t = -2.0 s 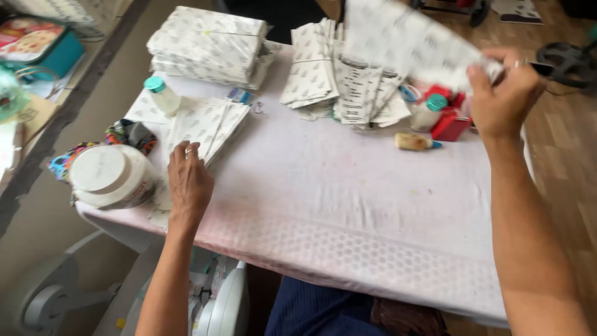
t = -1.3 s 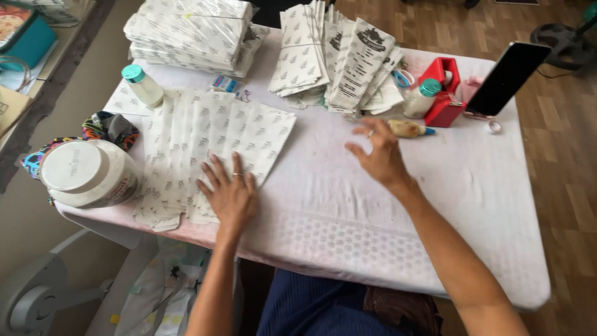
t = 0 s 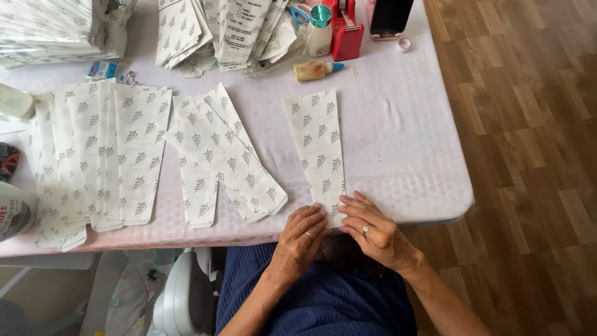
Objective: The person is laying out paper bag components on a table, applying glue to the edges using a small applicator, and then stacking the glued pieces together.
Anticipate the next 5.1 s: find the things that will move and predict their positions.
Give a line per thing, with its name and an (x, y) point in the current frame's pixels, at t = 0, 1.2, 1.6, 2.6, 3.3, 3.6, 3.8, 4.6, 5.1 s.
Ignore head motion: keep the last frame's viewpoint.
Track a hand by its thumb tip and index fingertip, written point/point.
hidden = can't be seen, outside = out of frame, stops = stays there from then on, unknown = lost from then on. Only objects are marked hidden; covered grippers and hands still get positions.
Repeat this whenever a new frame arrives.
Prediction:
white patterned paper bag: (318, 149) (334, 154) (376, 144) (380, 145) (440, 143) stops
white patterned paper bag: (233, 149) (239, 152) (318, 156) (321, 154) (399, 148) (405, 149) stops
white patterned paper bag: hidden hidden (229, 151) (229, 151) (229, 151) (229, 151) (226, 148) (316, 146) (317, 149)
left hand: (329, 228)/(328, 221) (288, 204)/(285, 184) (325, 215)/(324, 200) (318, 220)/(330, 202) (398, 214)/(409, 198) (383, 209)/(396, 194) (286, 191)/(296, 168) (324, 229)/(325, 215) (326, 222)/(327, 218)
right hand: (340, 226)/(341, 220) (366, 218)/(349, 205) (395, 210)/(382, 196) (358, 213)/(344, 209) (447, 205)/(441, 194) (454, 208)/(450, 194) (447, 211)/(443, 202) (335, 227)/(334, 216) (337, 219)/(340, 220)

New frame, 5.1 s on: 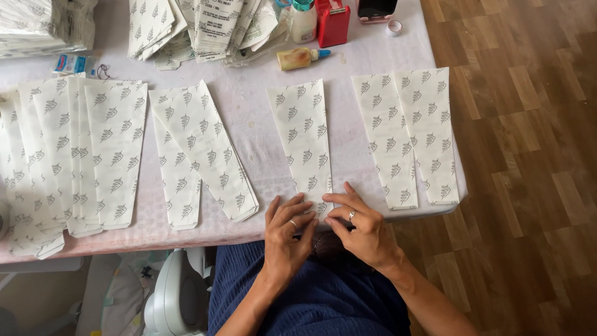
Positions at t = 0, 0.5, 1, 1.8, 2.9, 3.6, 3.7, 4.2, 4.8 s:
white patterned paper bag: (304, 142) (314, 145) (357, 137) (361, 141) stops
white patterned paper bag: (207, 149) (207, 149) (207, 149) (283, 136) (299, 144) (321, 141) (321, 142) (318, 139) (324, 145)
white patterned paper bag: hidden hidden hidden (209, 150) (209, 150) (209, 150) (209, 150) (245, 137) (281, 146)
left hand: (315, 219)/(316, 214) (322, 219)/(331, 196) (358, 214)/(369, 192) (315, 199)/(312, 175) (304, 216)/(305, 212) (326, 215)/(339, 202) (324, 214)/(336, 199) (261, 219)/(274, 184) (297, 232)/(291, 224)
right hand: (326, 215)/(329, 217) (386, 202)/(380, 188) (403, 205)/(406, 188) (358, 212)/(359, 195) (319, 214)/(324, 215) (361, 209)/(362, 195) (359, 210)/(362, 196) (327, 213)/(323, 200) (306, 230)/(304, 219)

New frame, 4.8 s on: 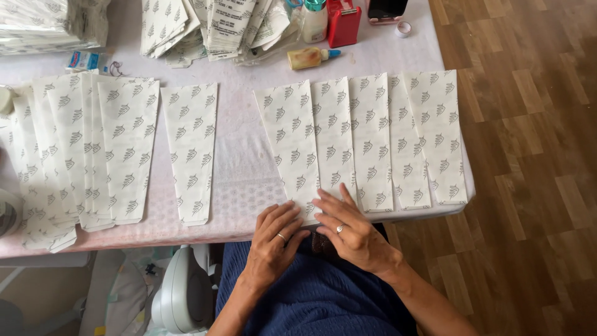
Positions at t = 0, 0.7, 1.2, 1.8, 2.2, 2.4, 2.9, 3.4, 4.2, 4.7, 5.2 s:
white patterned paper bag: (192, 151) (192, 151) (230, 146) (252, 152) (249, 158) (248, 158) (249, 157) (256, 161) stops
white patterned paper bag: (127, 147) (127, 147) (127, 147) (127, 147) (127, 147) (127, 147) (127, 147) (171, 151) (220, 159) stops
left hand: (307, 229)/(302, 222) (296, 215)/(299, 212) (244, 211)/(251, 182) (275, 205)/(276, 189) (278, 229)/(273, 219) (274, 227)/(271, 222) (262, 219)/(265, 216) (211, 201)/(182, 178) (239, 226)/(233, 218) (235, 228)/(233, 225) (232, 229)/(232, 228)
right hand: (316, 228)/(315, 217) (315, 216)/(316, 216) (318, 217)/(307, 211) (318, 217)/(307, 210) (280, 229)/(281, 221) (279, 226)/(282, 222) (280, 219)/(283, 219) (282, 218)/(271, 215) (254, 229)/(249, 223) (240, 226)/(245, 224) (241, 229)/(246, 229)

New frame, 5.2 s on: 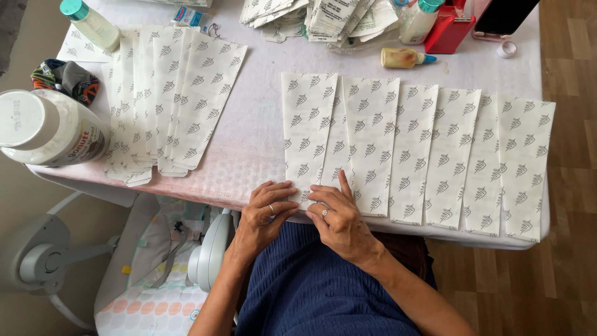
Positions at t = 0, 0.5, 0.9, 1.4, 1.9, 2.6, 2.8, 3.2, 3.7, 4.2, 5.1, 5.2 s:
white patterned paper bag: (207, 103) (207, 103) (207, 103) (271, 121) (271, 134) stops
white patterned paper bag: hidden hidden hidden (196, 100) (196, 100) (196, 100) (196, 100) (200, 98) (231, 128) stops
left hand: (297, 207)/(297, 206) (307, 205)/(298, 199) (263, 188)/(276, 182) (269, 184)/(267, 167) (266, 196)/(262, 186) (262, 199)/(262, 196) (256, 197)/(261, 196) (226, 163)/(203, 141) (253, 191)/(248, 174) (233, 204)/(229, 191) (225, 189)/(227, 187) (222, 189)/(227, 185)
right hand: (305, 209)/(309, 211) (306, 205)/(311, 204) (308, 207)/(308, 202) (311, 205)/(301, 195) (299, 205)/(289, 196) (269, 202)/(275, 203) (274, 202)/(276, 203) (274, 203)/(268, 193) (274, 203)/(268, 192) (247, 207)/(245, 195) (238, 195)/(243, 193) (240, 196)/(243, 194)

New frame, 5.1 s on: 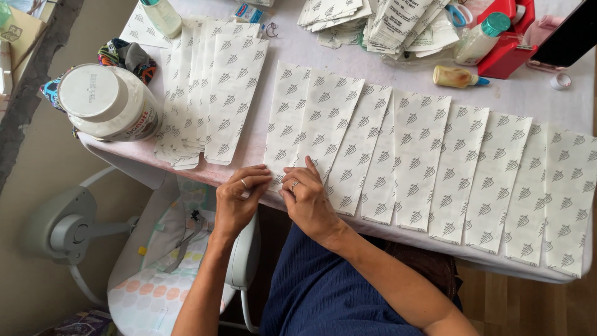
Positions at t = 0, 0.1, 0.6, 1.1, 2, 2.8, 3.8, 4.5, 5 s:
white patterned paper bag: (234, 97) (234, 97) (234, 97) (235, 93) (262, 109) (263, 111) (264, 116) (263, 117) (268, 124)
white patterned paper bag: hidden hidden hidden hidden hidden hidden hidden (207, 71) (246, 101)
loose stack of patterned paper bags: (200, 93) (200, 93) (200, 93) (200, 93) (200, 93) (200, 93) (204, 72) (200, 79) (203, 82)
left hand: (269, 182)/(272, 180) (267, 182)/(273, 179) (267, 187)/(282, 179) (241, 152)/(219, 135) (253, 172)/(249, 162) (240, 182)/(241, 178) (208, 121)/(205, 102) (195, 125)/(200, 113) (233, 139)/(228, 140)
right hand: (279, 190)/(284, 189) (281, 191)/(284, 189) (302, 201)/(309, 185) (279, 196)/(281, 182) (279, 197)/(281, 182) (248, 187)/(252, 183) (254, 185)/(254, 181) (253, 185)/(250, 179) (251, 181)/(246, 176)

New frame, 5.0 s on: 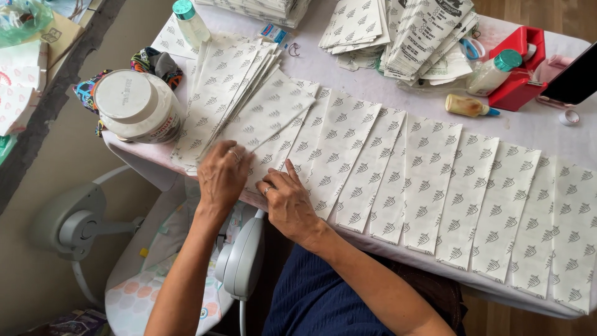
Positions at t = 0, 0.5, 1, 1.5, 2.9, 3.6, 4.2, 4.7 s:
white patterned paper bag: (264, 114) (259, 120) (258, 125) (261, 122) (258, 129) (258, 129) hidden hidden
small glue bottle with blue tip: (466, 106) (466, 106) (466, 106) (466, 106) (466, 106) (596, 177) outside outside
left hand: (250, 149)/(244, 150) (242, 163)/(239, 149) (221, 179)/(222, 174) (223, 178)/(224, 174) (221, 170)/(236, 174) (493, 200)/(520, 202) (569, 295)/(561, 289) (550, 308)/(563, 286)
right hand: (264, 191)/(259, 186) (266, 192)/(258, 184) (245, 193)/(244, 186) (234, 187)/(238, 183) (426, 110)/(419, 101) (576, 181)/outside outside outside

